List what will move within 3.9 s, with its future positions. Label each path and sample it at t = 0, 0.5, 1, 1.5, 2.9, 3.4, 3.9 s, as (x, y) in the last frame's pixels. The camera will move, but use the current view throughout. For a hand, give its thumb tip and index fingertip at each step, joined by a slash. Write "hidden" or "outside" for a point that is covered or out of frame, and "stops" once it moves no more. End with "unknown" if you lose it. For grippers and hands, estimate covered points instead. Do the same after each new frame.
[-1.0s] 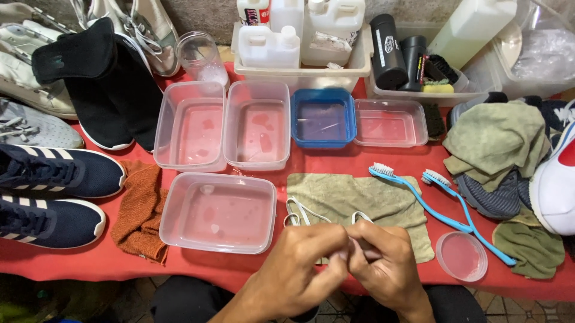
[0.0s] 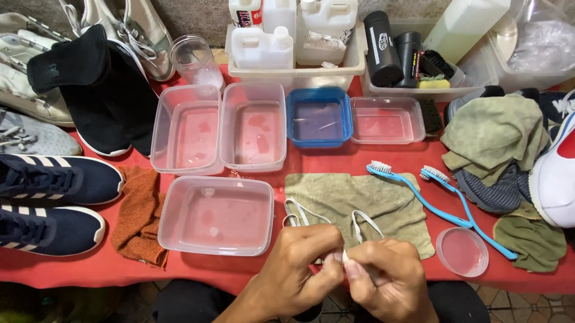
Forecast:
white shoelace: (344, 256) (346, 245) (350, 257) (350, 267) (342, 230) (340, 224) (345, 233)
left hand: (338, 254)/(331, 264) (337, 261)/(326, 275) (341, 269)/(332, 280) (346, 265)/(333, 275) (338, 232)/(337, 237) (328, 219)/(325, 233) (340, 233)/(336, 240)
right hand: (348, 264)/(346, 270) (351, 252)/(349, 263) (352, 259)/(345, 267) (353, 275)/(353, 280) (349, 232)/(349, 244) (360, 226)/(359, 240) (351, 238)/(351, 253)

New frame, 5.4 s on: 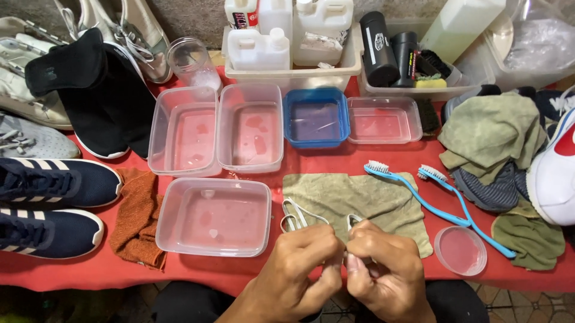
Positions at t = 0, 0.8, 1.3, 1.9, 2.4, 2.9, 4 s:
white shoelace: (346, 251) (344, 246) (349, 248) (337, 234) (333, 224) (329, 211) (335, 212)
left hand: (336, 257)/(331, 270) (341, 267)/(332, 278) (342, 269)/(332, 278) (327, 232)/(324, 245) (328, 221)/(326, 230) (306, 203)/(305, 214) (321, 209)/(324, 211)
right hand: (348, 251)/(355, 268) (348, 255)/(350, 264) (347, 262)/(353, 275) (346, 237)/(346, 249) (339, 226)/(338, 232) (359, 216)/(356, 229) (361, 212)/(354, 215)

